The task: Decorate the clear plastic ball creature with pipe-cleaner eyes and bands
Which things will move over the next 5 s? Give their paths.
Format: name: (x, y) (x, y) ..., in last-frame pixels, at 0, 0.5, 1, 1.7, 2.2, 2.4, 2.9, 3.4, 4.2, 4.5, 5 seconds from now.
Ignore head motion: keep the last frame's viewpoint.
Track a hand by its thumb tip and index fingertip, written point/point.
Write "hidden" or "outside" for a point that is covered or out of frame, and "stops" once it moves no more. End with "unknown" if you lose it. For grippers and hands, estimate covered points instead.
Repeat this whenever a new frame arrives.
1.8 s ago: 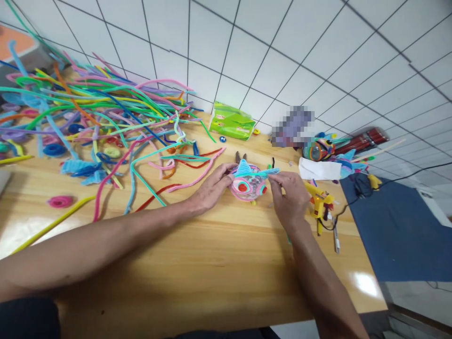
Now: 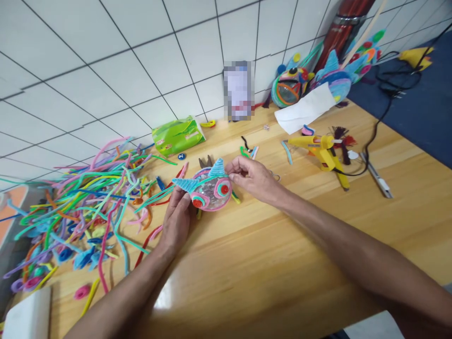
left hand: (193, 191)/(192, 188) (193, 191)/(192, 188) (193, 191)/(194, 184) (194, 192)/(193, 185) (192, 193)/(197, 182) (190, 192)/(199, 179) (192, 193)/(200, 178) (178, 190)/(181, 175) (202, 182)/(188, 166) stops
right hand: (231, 177)/(227, 175) (232, 177)/(228, 174) (231, 175)/(228, 171) (229, 179)/(227, 172) (228, 179)/(232, 173) (230, 179)/(234, 172) (230, 178)/(237, 171) (226, 181)/(232, 174) (224, 184)/(224, 178) (227, 182)/(225, 178) (228, 184)/(227, 178)

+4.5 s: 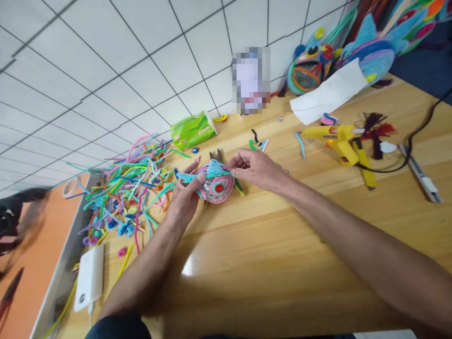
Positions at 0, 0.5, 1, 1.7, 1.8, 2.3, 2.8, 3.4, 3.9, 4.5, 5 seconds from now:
teal pipe cleaner: (229, 173) (230, 174) (231, 175) (231, 174) (231, 174) (231, 178) (231, 178) (230, 180) (231, 177) (225, 174) (236, 192)
left hand: (205, 173)/(198, 162) (206, 173)/(199, 161) (206, 173)/(199, 162) (201, 174)/(199, 166) (198, 176)/(197, 172) (189, 182)/(193, 185) (202, 183)/(203, 186) (201, 183)/(201, 188) (206, 183)/(207, 186) (206, 185)/(207, 188) (210, 185)/(208, 178)
right hand: (231, 174)/(229, 171) (233, 176)/(231, 171) (234, 180)/(232, 172) (234, 178)/(232, 172) (234, 178)/(233, 173) (234, 178)/(237, 170) (234, 175)/(241, 167) (235, 174)/(241, 165) (233, 173)/(237, 165) (228, 189)/(233, 167) (220, 182)/(231, 167)

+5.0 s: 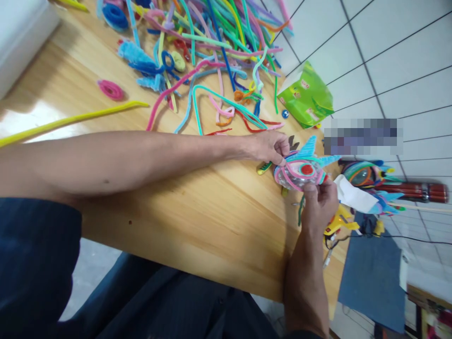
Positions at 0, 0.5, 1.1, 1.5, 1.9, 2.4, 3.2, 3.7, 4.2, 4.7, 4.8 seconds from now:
teal pipe cleaner: (304, 199) (301, 193) (302, 196) (297, 199) (297, 198) (296, 198) (301, 200) (312, 187) stops
left hand: (281, 164)/(285, 158) (283, 168)/(305, 155) (286, 174)/(306, 163) (284, 167)/(305, 163) (284, 170)/(305, 159) (283, 172)/(303, 163) (296, 177)/(303, 166) (293, 172)/(302, 160) (298, 177)/(304, 169) (294, 178)/(304, 168) (294, 176)/(303, 165)
right hand: (306, 181)/(313, 177) (309, 182)/(310, 173) (310, 170)/(315, 174) (308, 166)/(317, 173) (308, 165)/(317, 173) (314, 168)/(316, 174) (309, 169)/(317, 176) (330, 174)/(317, 176) (316, 181)/(314, 179) (311, 183)/(309, 183) (311, 184)/(308, 183)

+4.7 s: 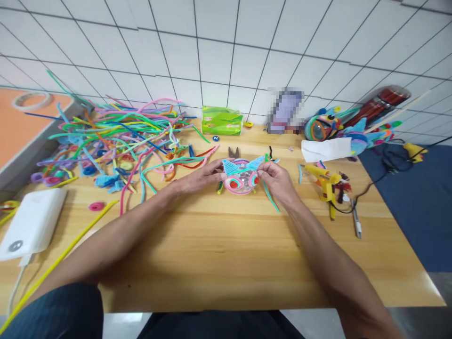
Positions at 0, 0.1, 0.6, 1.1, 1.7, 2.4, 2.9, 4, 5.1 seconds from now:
clear plastic ball creature with blue ears and red eyes: (240, 177) (240, 176) (239, 176) (236, 175) (235, 174) (233, 174) (233, 174) (234, 175) (242, 167)
teal pipe cleaner: (258, 174) (258, 174) (256, 174) (252, 171) (250, 170) (248, 175) (247, 176) (250, 175) (283, 169)
left hand: (229, 181)/(237, 168) (228, 180)/(237, 166) (228, 176)/(235, 163) (221, 174)/(221, 162) (221, 175)/(220, 161) (223, 175)/(218, 165) (221, 174)/(218, 162) (221, 174)/(220, 164) (242, 182)/(238, 164)
right hand: (256, 173)/(258, 173) (256, 173)/(258, 173) (254, 174)/(255, 171) (255, 171)/(252, 170) (250, 171)/(253, 169) (249, 178)/(250, 172) (248, 179)/(251, 172) (250, 180)/(251, 173) (287, 173)/(287, 162)

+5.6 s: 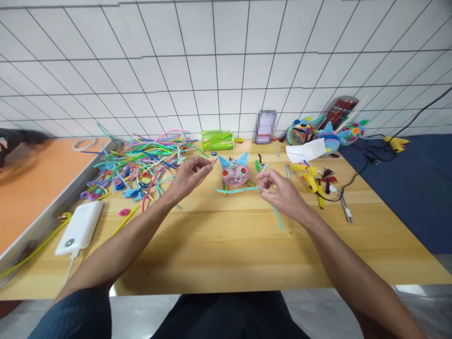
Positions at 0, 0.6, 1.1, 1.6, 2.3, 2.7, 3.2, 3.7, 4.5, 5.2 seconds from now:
clear plastic ball creature with blue ears and red eyes: (234, 172) (234, 172) (234, 172) (234, 172) (234, 172) (235, 172) (253, 140) stops
teal pipe cleaner: (256, 188) (256, 197) (255, 203) (252, 206) (254, 211) (255, 215) (257, 213) (257, 212) (248, 193) (234, 168)
pliers with yellow-green handles: (225, 186) (225, 186) (225, 186) (225, 186) (225, 186) (225, 186) (225, 186) (225, 186) (236, 187) (248, 188)
left hand: (213, 167)/(211, 168) (247, 209)/(246, 215) (248, 204)/(248, 212) (247, 208)/(247, 215) (248, 213)/(249, 220) (249, 216)/(250, 223) (250, 216)/(251, 221) (251, 214)/(251, 219) (242, 196)/(243, 200) (230, 172)/(231, 178)
right hand: (263, 192)/(258, 182) (256, 208)/(248, 204) (281, 193)/(284, 186) (335, 188)/(340, 187) (266, 190)/(270, 188) (233, 191)/(241, 161) (246, 151)/(258, 138) (246, 170)/(252, 167) unknown

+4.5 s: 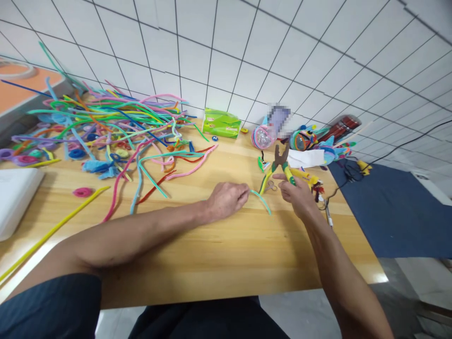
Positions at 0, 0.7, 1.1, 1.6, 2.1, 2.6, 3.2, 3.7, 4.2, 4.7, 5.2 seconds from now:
teal pipe cleaner: (251, 191) (244, 162) (249, 169) (255, 173) (256, 174) (256, 174) (257, 174) (257, 173) (252, 170) stops
pliers with yellow-green handles: (240, 183) (258, 187) (254, 181) (251, 183) (252, 185) (252, 184) (252, 183) (252, 182) (248, 180) stops
left hand: (245, 194)/(244, 198) (239, 165)/(239, 172) (244, 172)/(242, 176) (241, 175)/(240, 175) (240, 176)/(241, 177) (243, 175)/(242, 178) (241, 175)/(241, 179) (242, 174)/(242, 179) (239, 171)/(238, 177) stops

